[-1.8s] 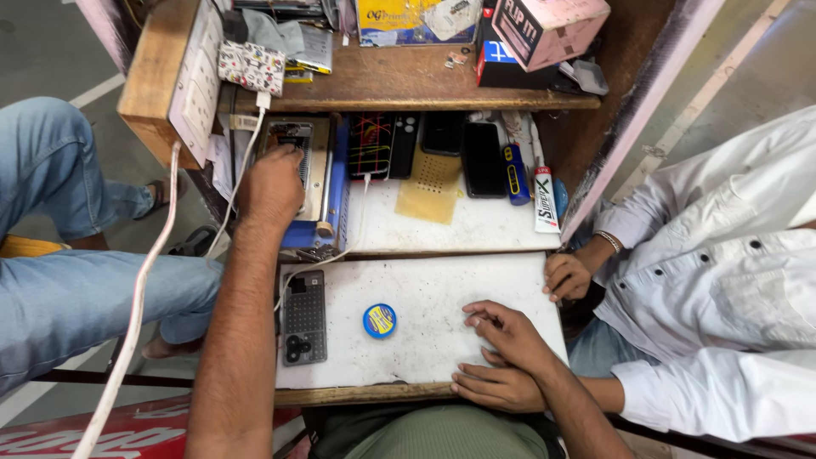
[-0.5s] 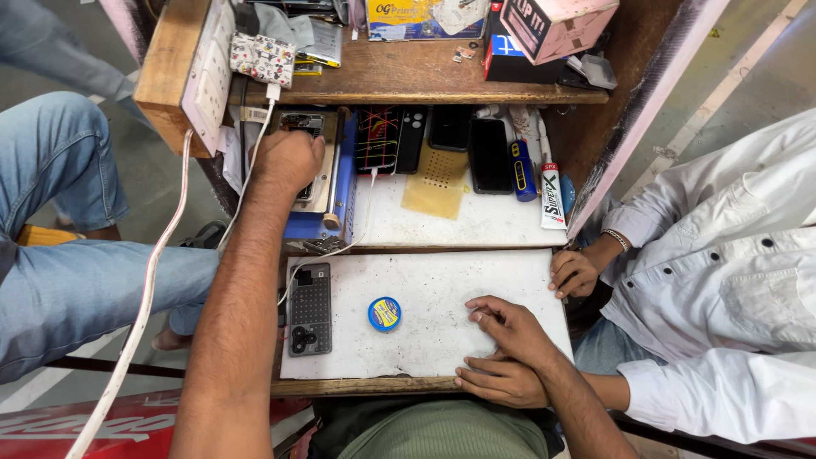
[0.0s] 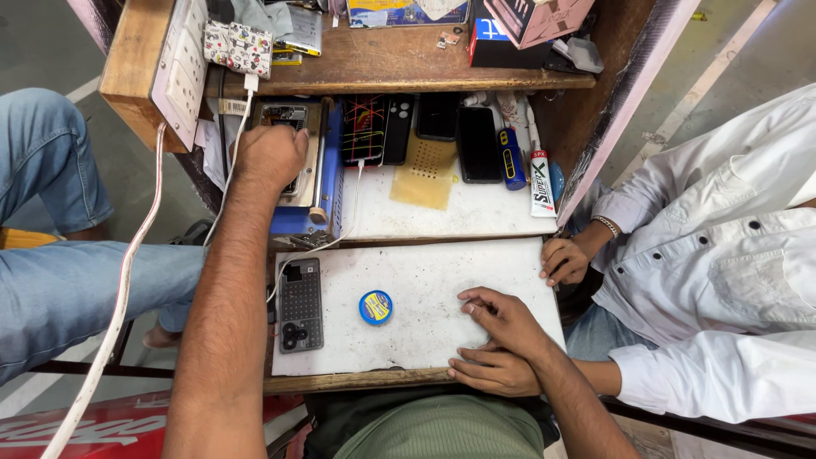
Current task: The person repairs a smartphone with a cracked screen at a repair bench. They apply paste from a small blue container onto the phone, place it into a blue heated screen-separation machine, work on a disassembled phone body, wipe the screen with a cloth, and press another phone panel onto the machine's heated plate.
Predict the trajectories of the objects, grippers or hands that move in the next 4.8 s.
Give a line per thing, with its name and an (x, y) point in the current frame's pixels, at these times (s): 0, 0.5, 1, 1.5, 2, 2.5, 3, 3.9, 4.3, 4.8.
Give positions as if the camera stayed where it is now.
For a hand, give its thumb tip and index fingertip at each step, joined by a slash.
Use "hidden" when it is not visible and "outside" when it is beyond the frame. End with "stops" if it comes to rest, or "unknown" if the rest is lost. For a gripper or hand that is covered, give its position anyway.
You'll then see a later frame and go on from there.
small round blue container with yellow label: (375, 307) (375, 307) (375, 307) (375, 307) (375, 307) (375, 307) (375, 307) (375, 307) (379, 323) (366, 323)
left hand: (306, 132)/(291, 147) (299, 141)/(289, 146) (294, 172)/(284, 154) (303, 170)/(286, 157) (299, 173)/(279, 158) (296, 173)/(275, 159) (295, 169)/(273, 152) (295, 187)/(292, 164) (392, 332)/(372, 312) (374, 331)/(373, 305)
right hand: (469, 309)/(460, 298) (470, 312)/(462, 302) (470, 314)/(458, 303) (486, 357)/(440, 375) (499, 358)/(465, 377) (503, 352)/(465, 374) (499, 354)/(465, 374) (482, 345)/(476, 338) (466, 340)/(453, 315) (470, 318)/(454, 325)

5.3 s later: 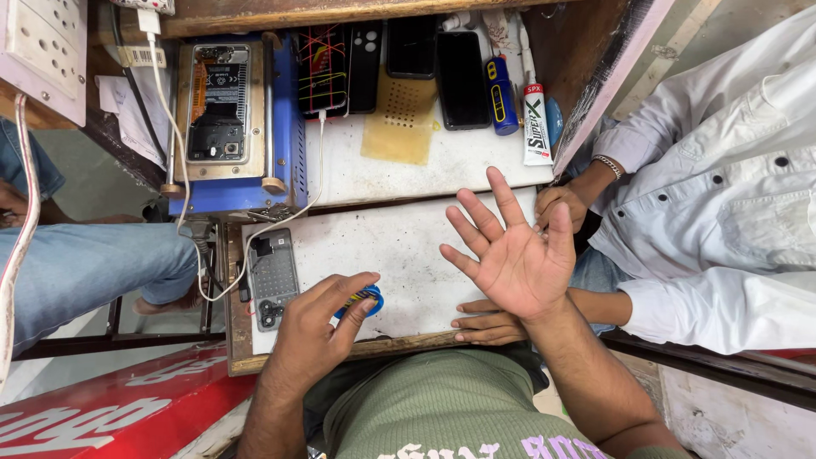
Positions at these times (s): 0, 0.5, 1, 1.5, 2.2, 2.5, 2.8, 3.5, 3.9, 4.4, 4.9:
small round blue container with yellow label: (360, 302) (394, 286) (389, 290) (402, 294) (402, 288) (410, 288) (396, 285) (315, 307) (329, 320) (297, 303) (284, 281)
left hand: (375, 303)/(375, 276) (407, 296)/(410, 243) (382, 290)/(399, 253) (389, 298)/(414, 265) (409, 294)/(409, 264) (405, 296)/(406, 271) (390, 297)/(397, 275) (321, 307)/(326, 285) (332, 305)/(338, 294) (304, 291)/(307, 277) (292, 272)/(293, 255)
right hand: (566, 202)/(488, 171) (425, 303)/(428, 301) (453, 277)/(450, 263) (427, 300)/(427, 286) (422, 302)/(425, 281) (429, 285)/(429, 278) (464, 287)/(461, 287) (561, 234)/(557, 239) (514, 249)/(551, 267) (491, 262)/(514, 270) (489, 239)/(482, 227)

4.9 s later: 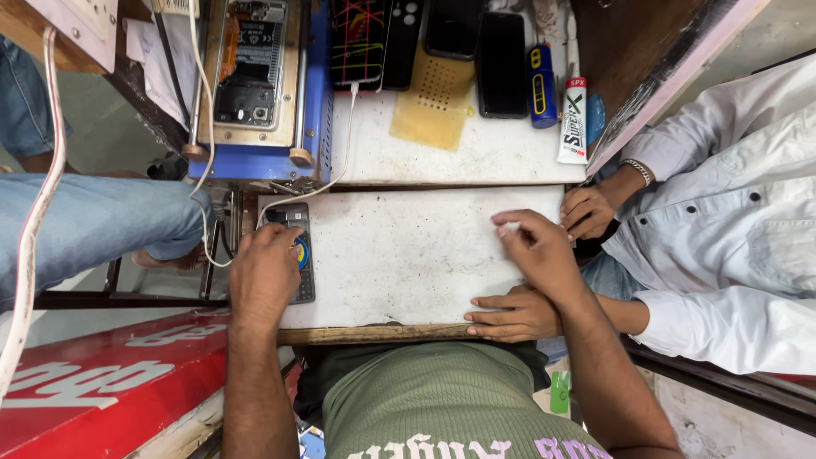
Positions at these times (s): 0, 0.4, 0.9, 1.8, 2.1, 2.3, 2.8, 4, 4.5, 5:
left hand: (300, 246)/(302, 229) (295, 102)/(272, 58) (303, 77)/(261, 44) (282, 82)/(270, 49) (274, 76)/(262, 46) (260, 70)/(260, 45) (263, 75)/(259, 49) (282, 31)/(268, 56) (285, 30)/(272, 55) (284, 49)/(267, 46)
right hand: (503, 233)/(496, 220) (524, 259)/(523, 230) (498, 291)/(469, 292) (507, 341)/(481, 345) (510, 298)/(468, 310) (496, 329)/(466, 313) (490, 319)/(477, 307) (492, 303)/(496, 276) (490, 293)/(492, 265) (479, 294)/(471, 271)

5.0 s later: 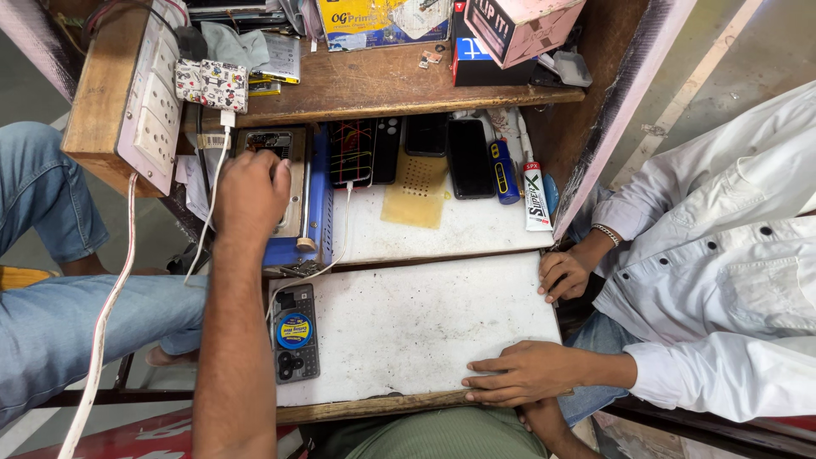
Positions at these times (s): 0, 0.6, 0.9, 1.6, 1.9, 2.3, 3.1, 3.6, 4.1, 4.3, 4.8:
left hand: (292, 163)/(277, 161) (319, 201)/(278, 162) (321, 202)/(281, 164) (322, 206)/(280, 165) (306, 188)/(275, 164) (303, 150)/(288, 171) (303, 152)/(286, 176) (307, 176)/(271, 144) (316, 196)/(274, 161) (317, 194)/(275, 159) (319, 189)/(275, 153)
right hand: (484, 366)/(473, 342) (512, 358)/(498, 340) (494, 370)/(494, 339) (504, 366)/(495, 344) (497, 378)/(492, 350) (495, 375)/(489, 345) (496, 379)/(493, 350) (506, 374)/(501, 343) (506, 377)/(499, 355) (510, 369)/(501, 349) (501, 382)/(497, 353)

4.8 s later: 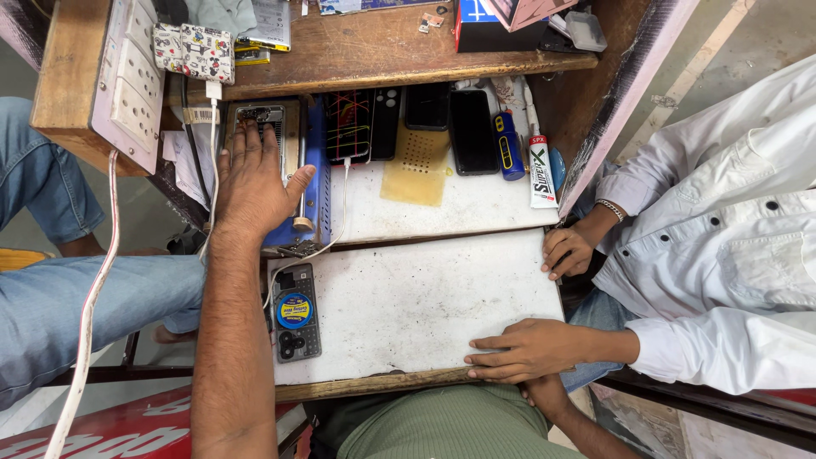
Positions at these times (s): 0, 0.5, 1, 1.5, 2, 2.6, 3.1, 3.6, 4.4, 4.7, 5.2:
left hand: (314, 163)/(266, 124) (313, 165)/(271, 125) (315, 164)/(271, 126) (255, 140)/(247, 151) (269, 138)/(261, 149) (269, 123)/(259, 123) (294, 152)/(266, 129) (293, 147)/(268, 122) (287, 108)/(275, 124) (297, 112)/(278, 134) (289, 126)/(275, 123)
right hand: (499, 356)/(496, 328) (499, 357)/(495, 329) (508, 348)/(502, 322) (496, 358)/(494, 329) (501, 358)/(496, 338) (493, 353)/(485, 323) (495, 351)/(492, 323) (479, 360)/(489, 321) (475, 354)/(487, 315) (477, 357)/(487, 318) (473, 352)/(484, 313)

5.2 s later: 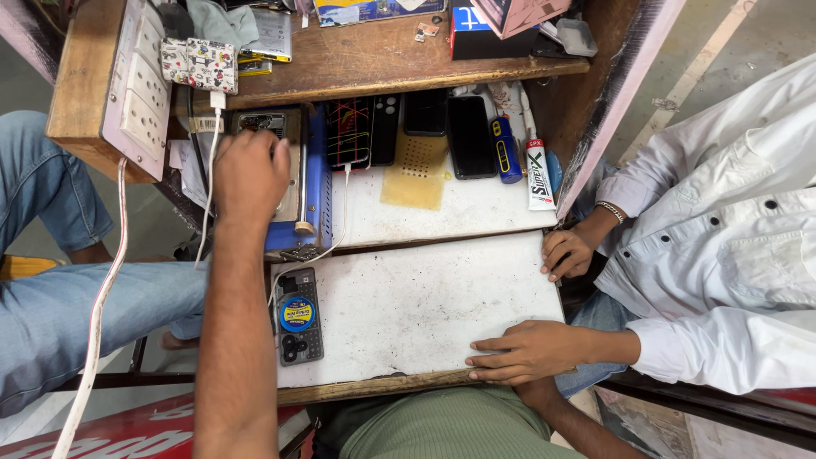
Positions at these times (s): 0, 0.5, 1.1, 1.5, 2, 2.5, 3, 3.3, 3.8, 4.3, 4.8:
left hand: (292, 136)/(279, 134) (288, 181)/(270, 154) (290, 198)/(264, 166) (293, 171)/(266, 142) (291, 173)/(271, 149) (291, 129)/(280, 149) (295, 136)/(276, 140) (292, 159)/(273, 137) (293, 160)/(274, 137) (290, 167)/(253, 135) (290, 166)/(250, 135)
right hand: (476, 357)/(487, 318) (484, 346)/(489, 314) (477, 354)/(485, 317) (481, 348)/(480, 314) (481, 346)/(481, 312) (474, 353)/(476, 317) (473, 356)/(471, 321) (475, 352)/(473, 316) (476, 353)/(475, 316) (475, 359)/(464, 329) (476, 360)/(469, 328)

